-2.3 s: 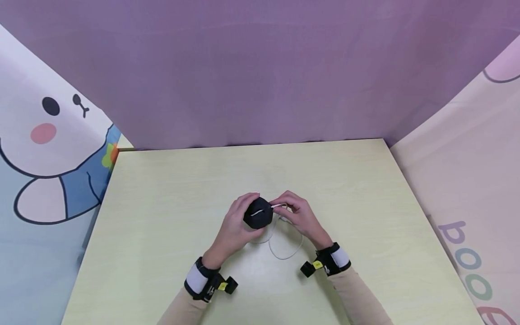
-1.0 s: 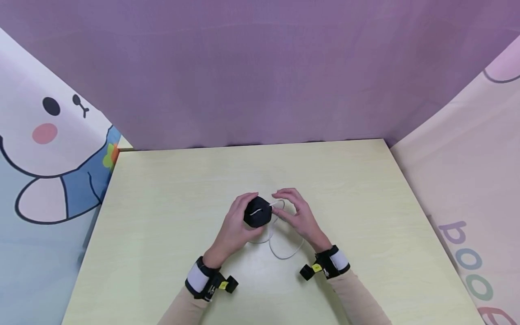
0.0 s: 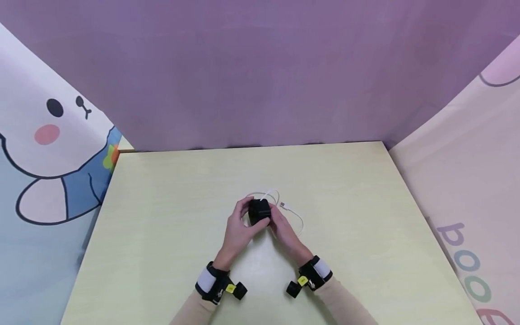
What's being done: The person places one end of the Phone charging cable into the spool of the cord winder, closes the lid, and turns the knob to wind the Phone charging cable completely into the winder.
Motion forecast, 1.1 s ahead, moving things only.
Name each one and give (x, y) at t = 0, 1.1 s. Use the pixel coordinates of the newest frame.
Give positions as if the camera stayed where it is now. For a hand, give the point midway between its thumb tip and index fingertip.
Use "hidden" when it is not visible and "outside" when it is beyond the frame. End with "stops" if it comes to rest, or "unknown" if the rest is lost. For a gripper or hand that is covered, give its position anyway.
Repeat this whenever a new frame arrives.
left hand: (258, 208) (290, 219)

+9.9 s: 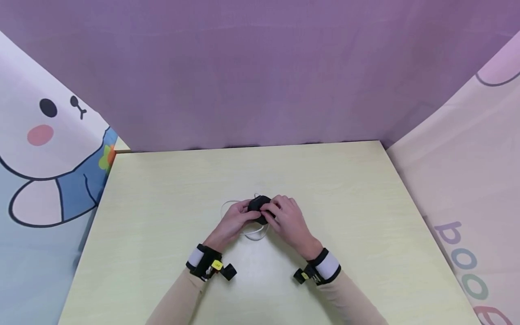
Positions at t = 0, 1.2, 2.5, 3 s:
black hexagonal cord winder: (261, 209) (264, 222) (264, 217) (262, 212)
left hand: (259, 208) (265, 219) (262, 215) (260, 210)
right hand: (261, 211) (268, 222) (265, 218) (263, 213)

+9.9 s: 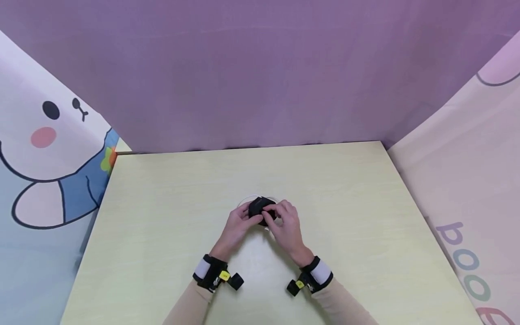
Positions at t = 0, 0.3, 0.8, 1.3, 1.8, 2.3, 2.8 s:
black hexagonal cord winder: (262, 211) (262, 214) (265, 221) stops
white phone charging cable: (251, 198) (253, 199) (257, 203) (275, 239) stops
left hand: (260, 209) (261, 212) (264, 217) stops
right hand: (262, 213) (262, 218) (268, 223) stops

